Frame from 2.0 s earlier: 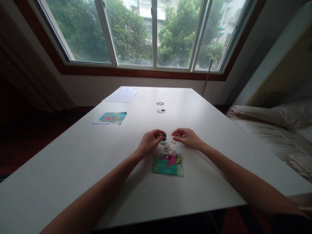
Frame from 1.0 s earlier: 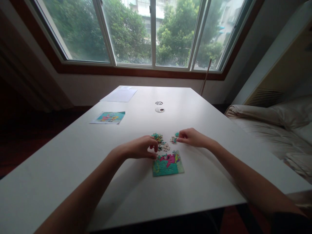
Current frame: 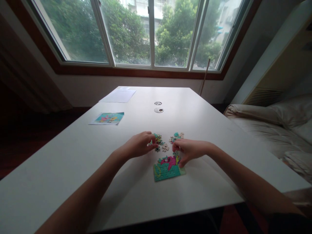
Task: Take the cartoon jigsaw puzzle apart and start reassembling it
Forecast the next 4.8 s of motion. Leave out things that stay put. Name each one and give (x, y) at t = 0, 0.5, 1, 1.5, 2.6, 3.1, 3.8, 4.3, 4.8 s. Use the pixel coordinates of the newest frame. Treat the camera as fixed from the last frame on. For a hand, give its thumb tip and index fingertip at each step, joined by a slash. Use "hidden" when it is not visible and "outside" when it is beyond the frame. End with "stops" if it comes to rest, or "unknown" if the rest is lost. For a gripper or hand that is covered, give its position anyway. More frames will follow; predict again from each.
cartoon jigsaw puzzle pieces: (169, 167) (170, 165) (170, 165) (167, 148) stops
left hand: (157, 146)/(154, 146) (163, 171)/(162, 160) (162, 166)/(164, 158) (166, 151)/(165, 149) (167, 140)/(165, 138) (164, 137)/(161, 136) (166, 141)/(167, 138) (164, 140)/(164, 134) (161, 141)/(161, 132)
right hand: (182, 169)/(176, 153) (182, 170)/(174, 155) (179, 163)/(176, 158) (173, 148)/(173, 146) (168, 140)/(167, 138) (167, 137)/(167, 133) (165, 139)/(164, 137) (166, 139)/(165, 135) (169, 142)/(168, 138)

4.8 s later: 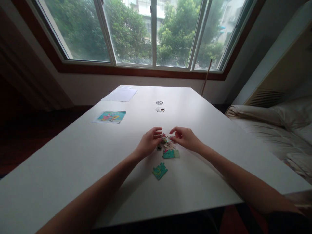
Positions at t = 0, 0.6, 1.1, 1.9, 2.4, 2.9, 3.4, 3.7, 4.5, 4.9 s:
cartoon jigsaw puzzle pieces: (167, 146) (171, 152) (170, 151) (169, 144) (168, 140) (168, 139) (167, 140) (168, 140) (167, 142) (168, 144)
left hand: (164, 140)/(163, 130) (168, 160)/(168, 152) (165, 162)/(166, 156) (167, 151)/(165, 151) (172, 144)/(172, 142) (171, 137)/(171, 136) (169, 136)/(169, 133) (168, 136)/(165, 135) (153, 130)/(156, 130) (163, 136)/(163, 138)
right hand: (171, 140)/(171, 137) (184, 161)/(178, 150) (185, 161)/(180, 151) (176, 152)/(173, 149) (170, 144)/(173, 142) (169, 139)/(173, 139) (169, 140)/(169, 140) (171, 133)/(170, 136) (168, 183)/(158, 170) (172, 158)/(171, 152)

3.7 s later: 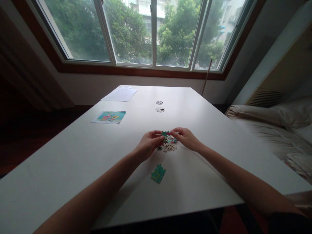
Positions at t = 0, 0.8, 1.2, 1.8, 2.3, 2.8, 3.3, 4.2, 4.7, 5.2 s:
left hand: (167, 137)/(165, 135) (153, 130)/(156, 130) (162, 137)/(163, 138) (167, 137)/(166, 137) (168, 137)/(167, 137) (166, 135)/(163, 136) (171, 140)/(168, 137) (170, 143)/(164, 137) (164, 140)/(165, 139) (162, 142)/(156, 130)
right hand: (170, 133)/(170, 136) (167, 184)/(157, 171) (172, 159)/(170, 153) (171, 138)/(170, 137) (172, 136)/(168, 136) (170, 134)/(168, 134) (169, 135)/(170, 134) (170, 138)/(170, 138) (175, 137)/(174, 136) (167, 159)/(164, 128)

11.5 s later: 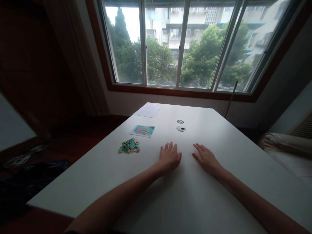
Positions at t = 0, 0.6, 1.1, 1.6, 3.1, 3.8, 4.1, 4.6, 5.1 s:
left hand: (181, 154)/(176, 145) (187, 164)/(180, 151) unknown
right hand: (193, 154)/(194, 146) (192, 164)/(195, 152) unknown

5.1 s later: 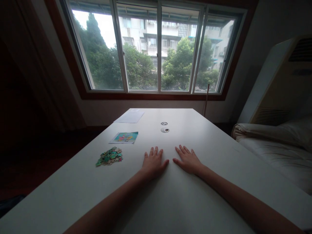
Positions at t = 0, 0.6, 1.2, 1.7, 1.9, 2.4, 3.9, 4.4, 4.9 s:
cartoon jigsaw puzzle pieces: (110, 157) (112, 157) (122, 158) (153, 163) (163, 164) (176, 168) (168, 165) stops
cartoon reference picture card: (124, 138) (124, 138) (124, 138) (124, 138) (124, 138) (124, 138) (150, 142) (145, 141) (146, 141)
left hand: (168, 160)/(162, 150) (115, 146)/(115, 143) (124, 151)/(125, 146) (156, 162)/(156, 153) (168, 166)/(168, 157) (177, 159)/(178, 154) (156, 152)/(154, 147) (154, 152)/(151, 146) (157, 150)/(156, 146)
right hand: (174, 159)/(176, 148) (171, 159)/(174, 148) (176, 149)/(175, 146) (177, 152)/(176, 149) (177, 153)/(176, 150) (181, 152)/(178, 151) (175, 158)/(171, 155) (175, 159)/(171, 156) (176, 159)/(175, 158)

